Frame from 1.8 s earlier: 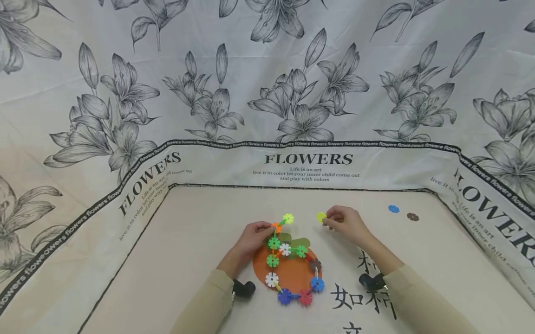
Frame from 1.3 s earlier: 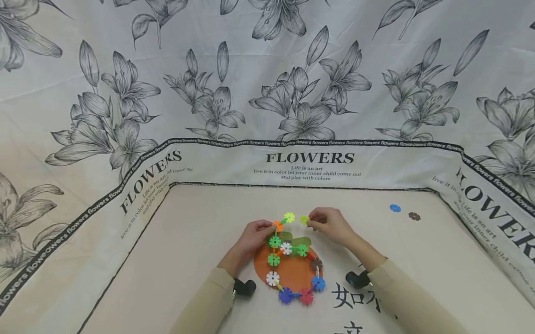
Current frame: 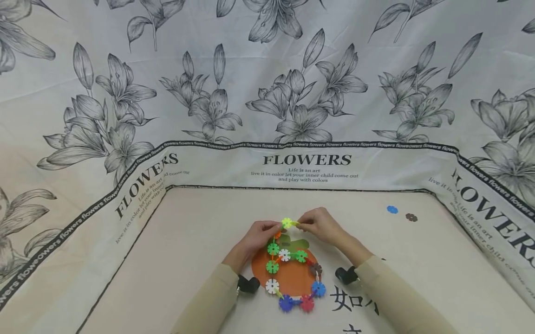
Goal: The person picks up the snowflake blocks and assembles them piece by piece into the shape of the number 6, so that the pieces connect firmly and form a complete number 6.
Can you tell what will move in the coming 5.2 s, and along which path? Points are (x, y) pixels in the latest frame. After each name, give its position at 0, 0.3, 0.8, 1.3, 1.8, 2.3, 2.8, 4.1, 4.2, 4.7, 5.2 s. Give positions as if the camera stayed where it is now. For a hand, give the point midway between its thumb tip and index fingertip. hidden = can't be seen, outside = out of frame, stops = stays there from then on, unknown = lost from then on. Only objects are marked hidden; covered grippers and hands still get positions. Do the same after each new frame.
brown snowflake block: (411, 217) (411, 217) (411, 217) (411, 217) (411, 217) (411, 217) (411, 217) (410, 218) (409, 218) (386, 213) (339, 217)
right hand: (305, 226) (304, 227) (303, 227) (303, 228) (303, 227) (300, 227) (334, 215) (419, 220) (418, 219) (394, 210) (349, 217)

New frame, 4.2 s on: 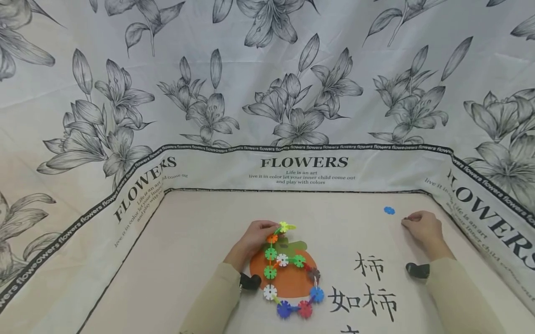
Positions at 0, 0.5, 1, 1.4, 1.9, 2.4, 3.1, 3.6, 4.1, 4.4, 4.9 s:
brown snowflake block: (405, 219) (382, 214) (336, 218) (312, 223) (299, 227) stops
blue snowflake block: (390, 211) (390, 211) (390, 211) (390, 211) (390, 211) (390, 211) (390, 211) (390, 210) (389, 210) (389, 213) (372, 216)
right hand: (414, 220) (390, 211) (346, 219) (323, 223) (311, 226) (306, 224) (357, 209) (399, 208) (399, 211) (397, 213) (380, 216)

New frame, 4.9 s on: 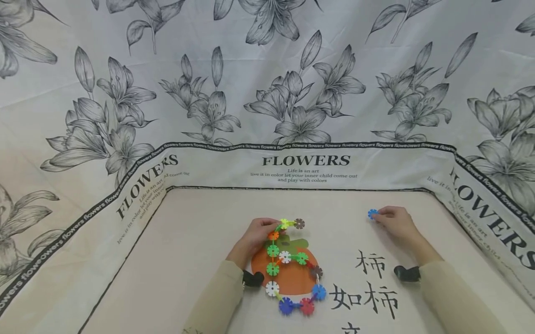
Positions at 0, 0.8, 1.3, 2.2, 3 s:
blue snowflake block: (373, 214) (325, 222) (312, 224) (309, 225) hidden
right hand: (381, 215) (334, 225) (321, 228) (319, 228) unknown

